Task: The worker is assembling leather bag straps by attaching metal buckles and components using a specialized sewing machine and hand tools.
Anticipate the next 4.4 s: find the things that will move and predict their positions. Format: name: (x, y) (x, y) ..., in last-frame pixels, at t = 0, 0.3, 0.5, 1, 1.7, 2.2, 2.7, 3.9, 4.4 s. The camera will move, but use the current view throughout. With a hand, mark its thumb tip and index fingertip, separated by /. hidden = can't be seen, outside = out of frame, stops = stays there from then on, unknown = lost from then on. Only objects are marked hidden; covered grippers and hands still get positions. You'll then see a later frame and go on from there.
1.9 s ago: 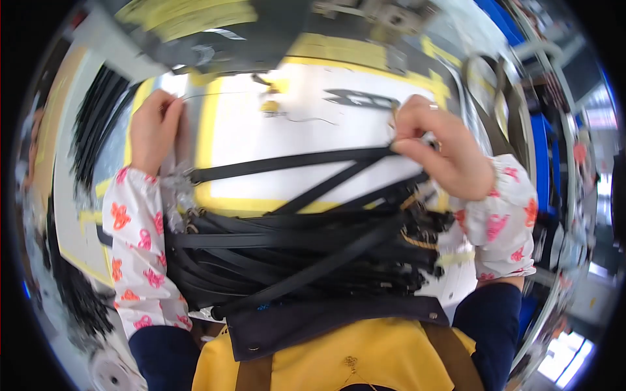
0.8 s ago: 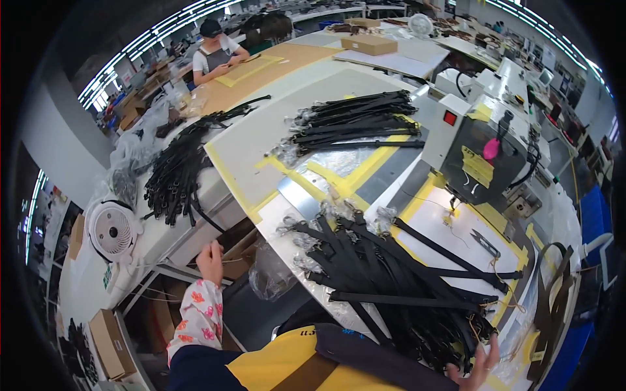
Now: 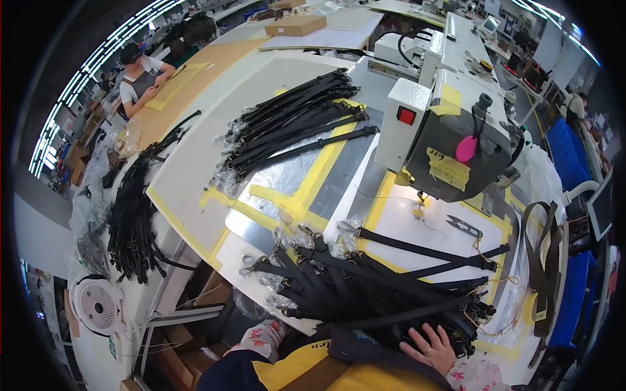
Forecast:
metal thread snips: (465, 227) (465, 227) (465, 227) (465, 227) (465, 227) (470, 224) (493, 242) (493, 242) (491, 237)
left hand: (296, 316)/(293, 311) (299, 301)/(296, 297) (294, 313)/(291, 308) (301, 307)/(298, 304) (355, 268)/(364, 248) (413, 239)/(435, 229) (390, 202)/(398, 184) stops
right hand: (410, 359)/(400, 346) (403, 357)/(401, 336) (404, 357)/(402, 337) (407, 359)/(404, 336) (403, 359)/(406, 336) (473, 237)/(478, 228) (441, 236)/(449, 229) outside (492, 241)/(496, 228)

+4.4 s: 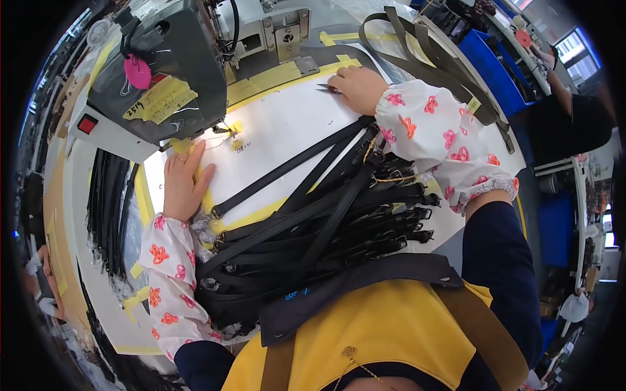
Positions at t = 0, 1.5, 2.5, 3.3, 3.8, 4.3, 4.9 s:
black leather strap with buckle: (289, 166) (186, 191) (179, 215) (187, 207) (187, 208) (179, 194) (174, 187)
metal thread snips: (334, 90) hidden (450, 131) stops
left hand: (208, 169)/(201, 145) (207, 187)/(202, 167) (237, 184)/(236, 179) (248, 179)/(244, 178) (247, 180)/(246, 179) (238, 169)/(236, 163) (225, 152)/(232, 138)
right hand: (341, 92)/(332, 78) (254, 177)/(251, 155) (252, 180)/(242, 164) (247, 184)/(248, 170) (258, 183)/(264, 178) (241, 160)/(256, 157) (240, 132)/(252, 139)

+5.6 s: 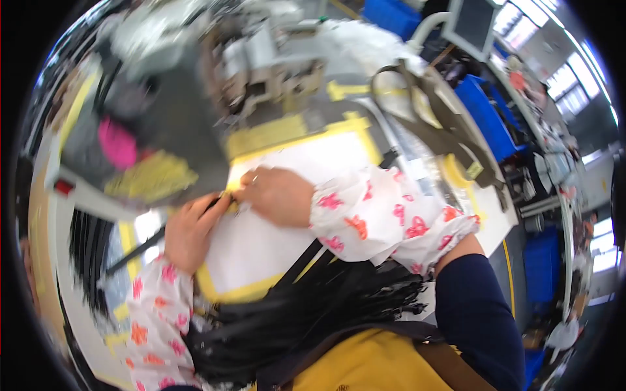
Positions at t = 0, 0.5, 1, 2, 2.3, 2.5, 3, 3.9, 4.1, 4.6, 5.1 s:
black leather strap with buckle: (159, 235) (157, 233) (156, 239) (162, 227) (160, 224) (162, 230) (160, 223) stops
left hand: (215, 217)/(227, 198) (202, 221)/(217, 200) (200, 225)/(219, 206) (218, 212)/(228, 196) (216, 212)/(226, 193) (211, 216)/(225, 197) (210, 212)/(223, 193) (205, 211)/(224, 190) (205, 209)/(223, 188) (207, 209)/(221, 189) (209, 211)/(221, 191)
right hand: (261, 196)/(247, 184) (458, 65)/(465, 63) (458, 57)/(462, 55) (263, 200)/(244, 190) (267, 203)/(246, 190) (270, 208)/(244, 191) (270, 201)/(243, 185) (263, 198)/(245, 183) stops

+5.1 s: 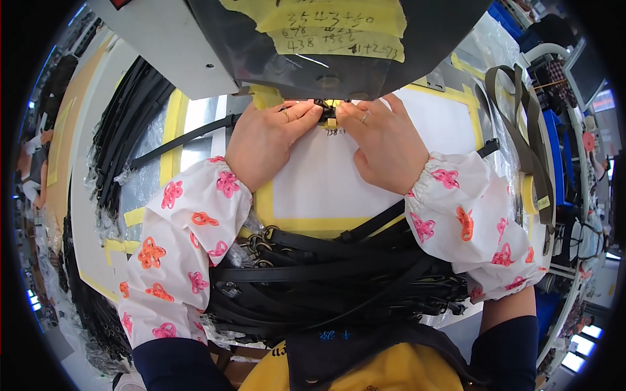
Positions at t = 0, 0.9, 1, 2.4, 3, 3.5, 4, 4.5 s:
black leather strap with buckle: (225, 122) (225, 119) (224, 119) (225, 124) (230, 119) (234, 118) (214, 154) (193, 179)
right hand: (360, 139)/(345, 114) (359, 135)/(345, 111) (360, 135)/(344, 111) (368, 144)/(346, 116) (360, 137)/(342, 112) (351, 129)/(343, 114) (345, 143)/(346, 134) (401, 185)/(403, 171)

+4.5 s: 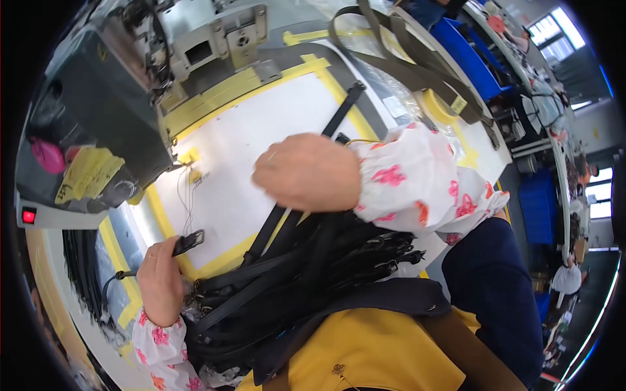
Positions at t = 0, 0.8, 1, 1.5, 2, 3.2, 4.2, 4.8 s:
black leather strap with buckle: (135, 273) (159, 259) (159, 259) (159, 259) (159, 259) (159, 259) (146, 283) (155, 265)
metal thread snips: hidden (462, 94) (474, 42) outside outside outside (400, 111) (227, 214)
left hand: (168, 260)/(171, 237) (43, 197)/(30, 170) (42, 214)/(33, 188) unknown
right hand: (280, 191)/(273, 180) (460, 98)/(458, 89) (471, 39)/(473, 39) outside outside/(446, 1) outside (388, 118)/(388, 113) (227, 226)/(229, 206)

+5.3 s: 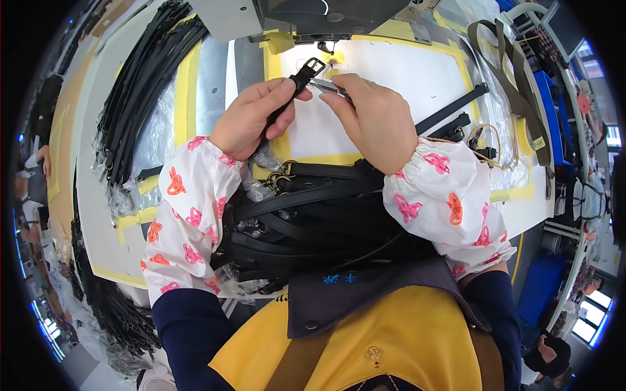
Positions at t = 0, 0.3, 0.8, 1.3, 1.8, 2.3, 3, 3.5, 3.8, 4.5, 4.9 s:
black leather strap with buckle: (266, 132) (278, 128) (280, 129) (286, 137) (254, 155) (256, 156) (265, 158) (279, 150) (264, 156) (268, 156) (262, 149)
metal thread snips: (329, 88) (329, 92) (335, 100) (338, 105) (360, 125) (362, 139) (371, 148) (371, 147) (367, 154) (372, 169) (378, 128)
left hand: (292, 80)/(308, 100) (303, 89)/(314, 111) (305, 96)/(315, 120) (313, 105)/(320, 130) (325, 148)/(324, 140) (251, 92)/(256, 77) (311, 134)/(347, 102) (307, 123)/(314, 118) (321, 147)/(318, 140) (326, 157)/(338, 135) (316, 131)/(319, 129)
right hand: (328, 98)/(341, 85) (323, 100)/(335, 88) (327, 103)/(336, 98) (328, 110)/(338, 103) (349, 146)/(350, 130) (352, 148)/(354, 133) (363, 146)/(356, 131) (363, 146)/(360, 130) (367, 147)/(360, 134) (369, 147)/(361, 135) (358, 142)/(361, 116)

